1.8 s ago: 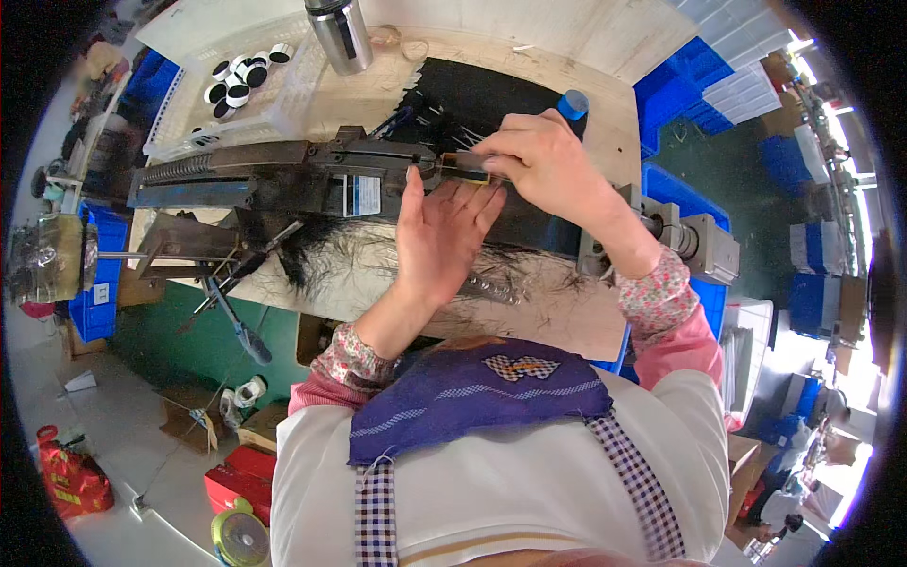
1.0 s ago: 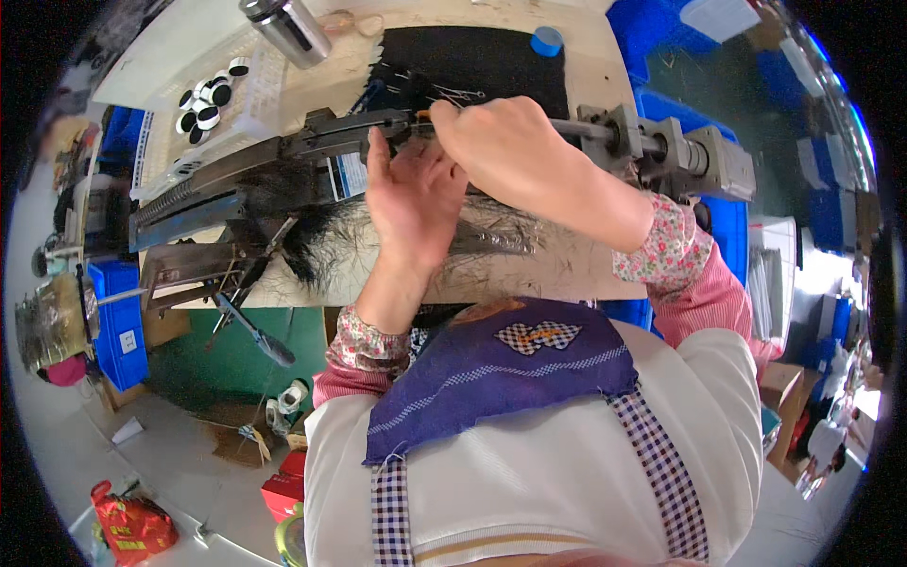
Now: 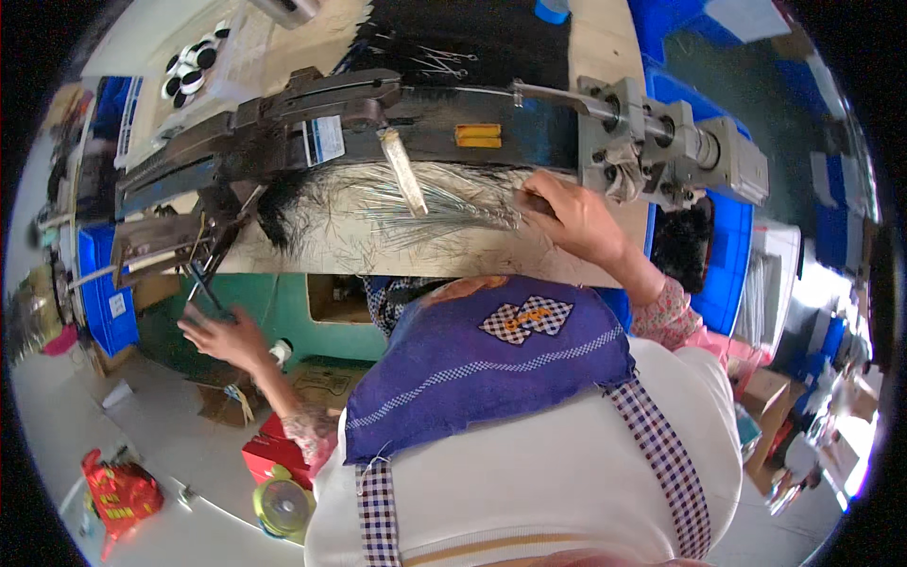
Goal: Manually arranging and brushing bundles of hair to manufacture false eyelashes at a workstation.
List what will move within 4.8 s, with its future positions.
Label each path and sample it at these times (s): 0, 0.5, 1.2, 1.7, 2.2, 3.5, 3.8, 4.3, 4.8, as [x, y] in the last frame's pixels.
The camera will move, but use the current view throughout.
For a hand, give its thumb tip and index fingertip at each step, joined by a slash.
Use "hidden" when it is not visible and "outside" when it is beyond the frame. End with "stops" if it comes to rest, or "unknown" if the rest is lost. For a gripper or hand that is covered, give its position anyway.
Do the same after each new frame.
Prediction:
yellow channel-shaped bristle holder: [479, 136] [479, 136] [479, 136] [479, 136] [479, 136] [479, 136] [479, 136] [470, 122] [515, 197]
small flat grey metal plate: [531, 203] [514, 164] [477, 95] [469, 88] [460, 80] [409, 76] [407, 86] hidden hidden
silver clamp lever handle: [404, 173] [404, 173] [404, 173] [404, 173] [404, 173] [404, 173] [385, 158] [379, 167] [379, 167]
blue-handled cutter lever: [215, 308] [235, 324] stops
thin metal brush wire: hidden [545, 174] hidden hidden [408, 83] hidden hidden [451, 87] [451, 87]
left hand: [223, 305]/[182, 313] [372, 242]/[298, 195] [309, 150]/[335, 147] [493, 157]/[493, 165] [367, 102]/[376, 94] [350, 151]/[393, 145] [426, 151]/[420, 146] [240, 207]/[266, 206] [443, 123]/[457, 150]
right hand: [528, 208]/[530, 191] [570, 140]/[570, 134] [506, 100]/[484, 88] [471, 67]/[481, 55] [447, 95]/[438, 79] [412, 86]/[406, 74] [407, 94]/[403, 81] [495, 112]/[486, 97] [527, 188]/[529, 175]

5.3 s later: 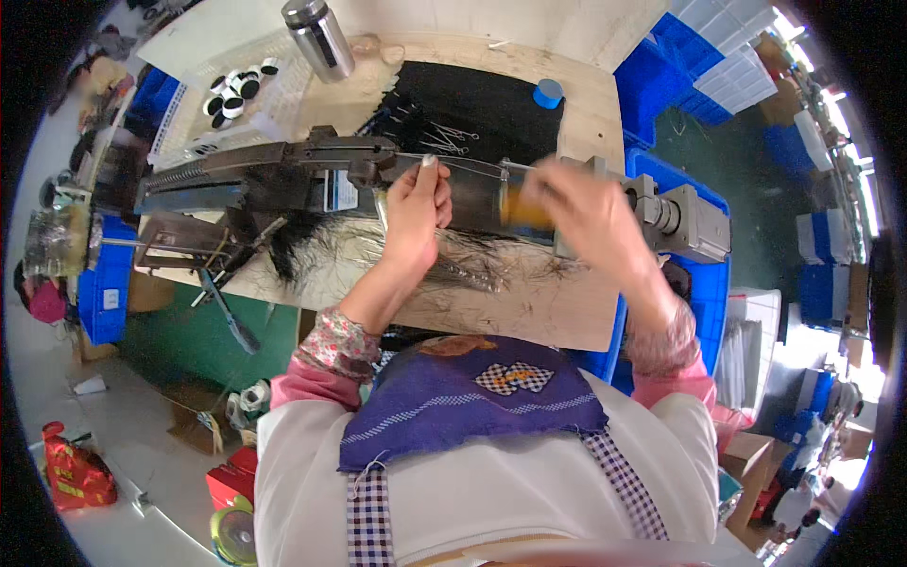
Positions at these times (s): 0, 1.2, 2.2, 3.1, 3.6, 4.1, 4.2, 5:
yellow channel-shaped bristle holder: [522, 208] [434, 162] [424, 155] [476, 192] [481, 199] stops
small flat grey metal plate: hidden [438, 141] [433, 133] [502, 275] [517, 242] [540, 188] [547, 173] [449, 155]
blue-handled cutter lever: [241, 333] [241, 333] [241, 333] [241, 333] [201, 344] [237, 334] stops
thin metal brush wire: hidden hidden hidden hidden hidden [424, 216] [426, 209] [442, 163]
left hand: [431, 157]/[444, 175] [371, 160]/[446, 149] [357, 159]/[425, 157] [462, 213]/[479, 200] [212, 341]/[175, 342] [411, 280]/[416, 280] [369, 264]/[374, 258] [329, 275]/[351, 278]
right hand: [538, 198]/[536, 186] [463, 151]/[451, 138] [452, 149]/[460, 134] [515, 282]/[514, 264] [591, 218]/[591, 209] [472, 196]/[463, 190] [521, 169]/[515, 159] [474, 164]/[467, 151]

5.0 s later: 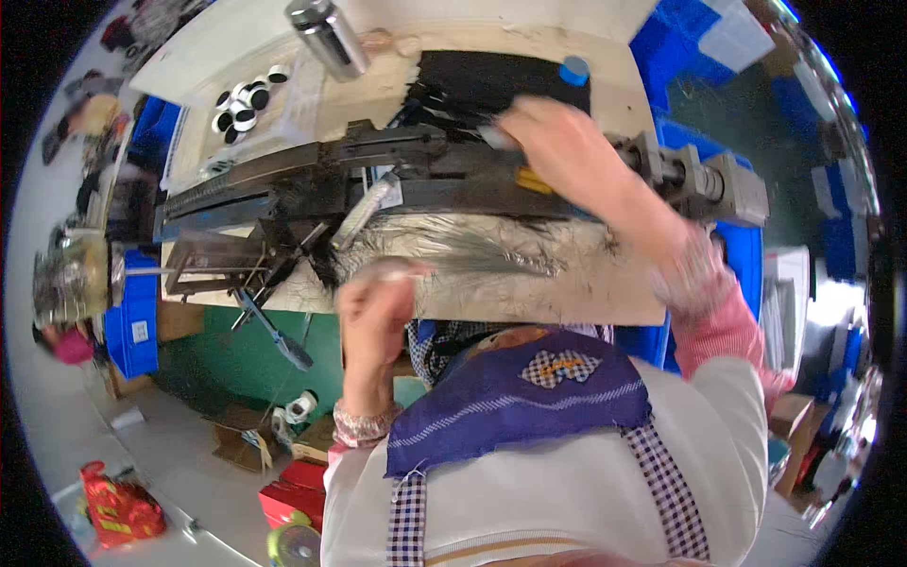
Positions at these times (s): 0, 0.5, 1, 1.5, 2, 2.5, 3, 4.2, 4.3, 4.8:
yellow channel-shaped bristle holder: [533, 180] [533, 180] [533, 180] [539, 189] [544, 196] [601, 262] [505, 142] [473, 139] [475, 135] [463, 134]
small flat grey metal plate: [496, 136] [526, 121] [455, 136] [481, 176] hidden hidden hidden [483, 130] [484, 126] [523, 185]
silver clamp lever handle: [364, 210] [364, 210] [364, 210] [443, 215] [459, 207] stops
thin metal brush wire: [492, 143] [496, 116] [500, 125] [505, 133] [509, 142] stops
left hand: [391, 271]/[413, 272] [508, 144]/[498, 140] [428, 211]/[458, 224] [434, 217]/[430, 220] [312, 247]/[329, 250] [504, 143]/[516, 167] [477, 136]/[496, 154] [415, 143]/[487, 132] [415, 138]/[488, 129] [397, 149]/[463, 150]
right hand: [523, 144]/[515, 131] [529, 132]/[526, 120] [454, 142]/[452, 128] [498, 165]/[475, 152] [547, 187]/[558, 182] [599, 251]/[604, 244] [499, 128]/[488, 123] [511, 133]/[498, 125] [511, 130]/[498, 123] [504, 148]/[506, 131]

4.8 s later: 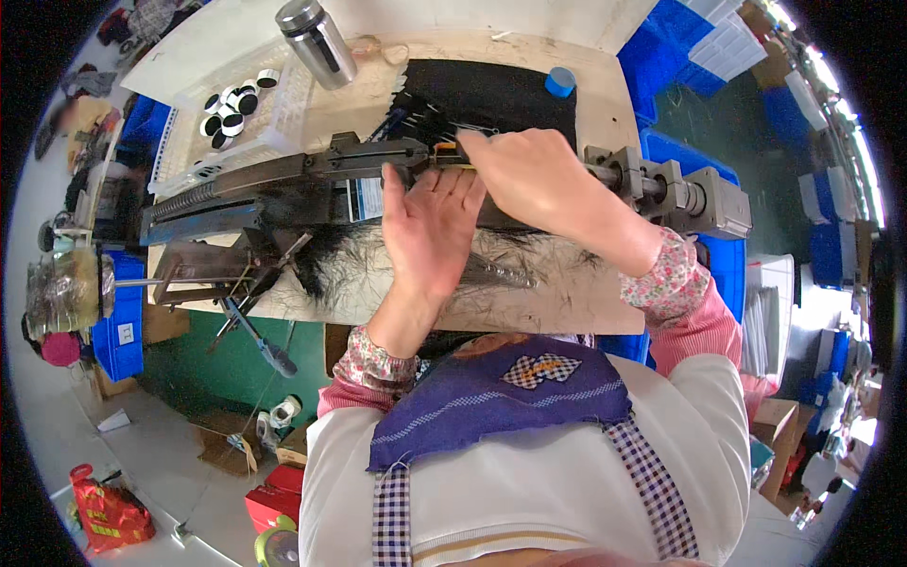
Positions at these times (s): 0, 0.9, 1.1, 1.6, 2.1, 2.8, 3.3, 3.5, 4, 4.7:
yellow channel-shaped bristle holder: [448, 150] [520, 191] [520, 191] [520, 191] [520, 191] [520, 191] [520, 191] [520, 191] [520, 191] [505, 197]
small flat grey metal plate: [506, 198] [553, 281] [618, 255] [595, 220] [514, 162] [499, 152] [487, 145] [454, 142] [455, 143] hidden
silver clamp lever handle: [443, 223] [443, 223] [443, 223] [443, 223] [443, 223] [443, 223] [443, 223] [443, 223] [357, 210] [423, 223]
blue-handled cutter lever: [275, 356] [275, 356] [240, 353] [274, 356] stops
thin metal brush wire: hidden hidden hidden [532, 235] [458, 199] [532, 185] hidden hidden hidden [474, 159]
left hand: [383, 164]/[448, 165] [415, 304]/[407, 255] [250, 346]/[208, 343] [446, 300]/[411, 234] [473, 223]/[488, 239] [529, 200]/[527, 205] [428, 158]/[437, 146] [412, 214]/[449, 227] [324, 176]/[372, 170] [296, 255]/[323, 260]
right hand: [488, 164]/[490, 146] [553, 292]/[549, 278] [596, 254]/[599, 241] [549, 226]/[542, 224] [528, 165]/[514, 149] [492, 126]/[496, 113] [473, 154]/[467, 140] [446, 152]/[442, 139] [448, 155]/[441, 147] [524, 198]/[508, 180]

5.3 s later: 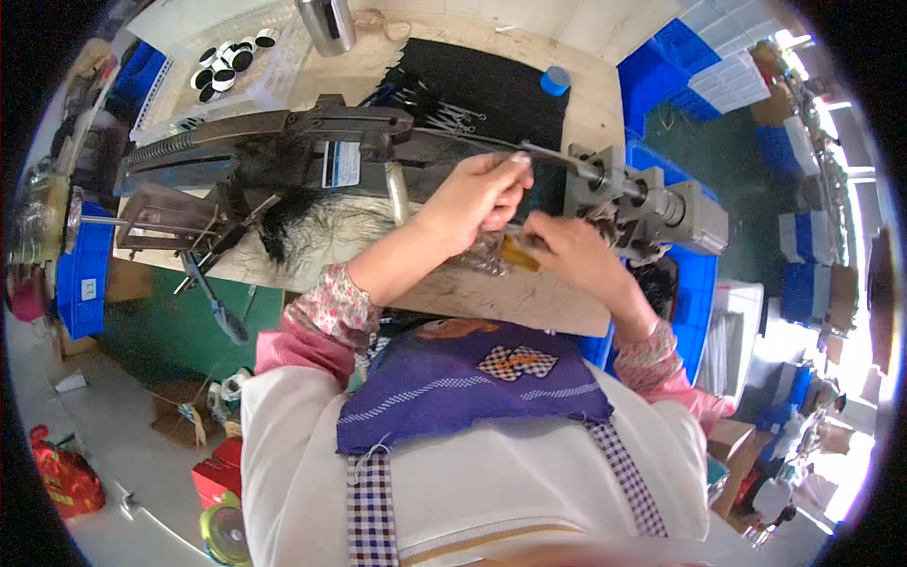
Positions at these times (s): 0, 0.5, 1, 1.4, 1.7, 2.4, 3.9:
yellow channel-shaped bristle holder: [519, 254] [497, 196] [470, 135] [443, 127] [453, 133] [452, 133] [479, 178]
small flat grey metal plate: hidden hidden [484, 102] [433, 151] [459, 125] [462, 96] hidden
left hand: [521, 156]/[518, 182] [455, 134]/[471, 156] [445, 126]/[493, 137] [394, 129]/[467, 130] [386, 139]/[457, 133] [383, 127]/[456, 127] [204, 222]/[165, 272]
right hand: [530, 246]/[535, 235] [474, 128]/[458, 126] [472, 122]/[464, 123] [469, 157]/[453, 134] [477, 124]/[473, 120] [482, 118]/[477, 104] [525, 262]/[529, 250]

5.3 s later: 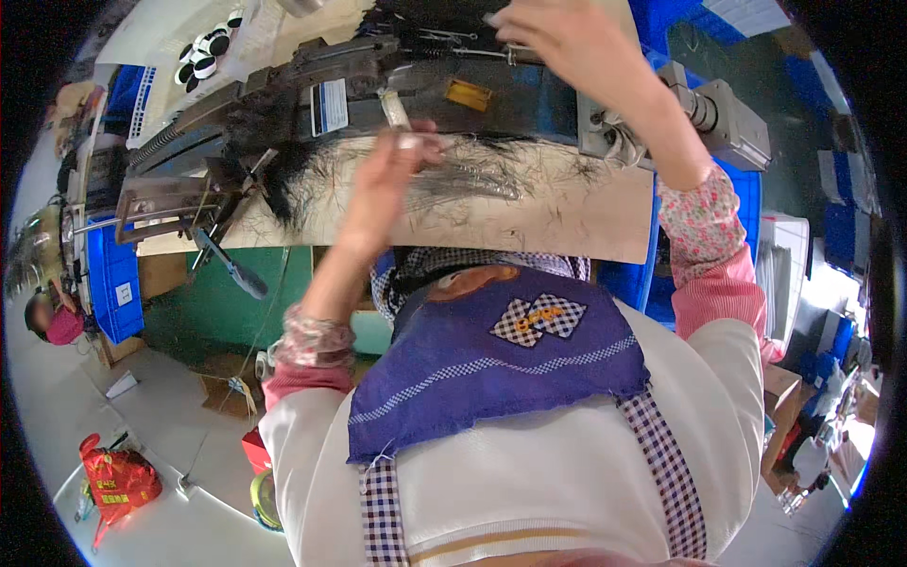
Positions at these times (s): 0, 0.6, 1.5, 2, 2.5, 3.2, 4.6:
yellow channel-shaped bristle holder: [468, 94] [468, 94] [468, 94] [468, 94] [468, 94] [506, 146] [441, 60]
small flat grey metal plate: [497, 20] [460, 56] [415, 50] [396, 59] [399, 59] hidden [457, 22]
silver clamp lever handle: [395, 113] [395, 113] [328, 112] [288, 114] [395, 132] [382, 127] [382, 127]
thin metal brush wire: hidden [200, 195] hidden hidden hidden [465, 64] hidden
left hand: [405, 136]/[415, 144] [240, 227]/[256, 231] [351, 92]/[351, 76] [261, 94]/[316, 83] [426, 137]/[406, 125] [292, 154]/[314, 159] [411, 61]/[471, 65]
right hand: [514, 25]/[511, 16] [481, 54]/[474, 47] [407, 58]/[401, 46] [407, 61]/[401, 53] [408, 62]/[402, 54] [511, 140]/[527, 130] [443, 47]/[440, 53]

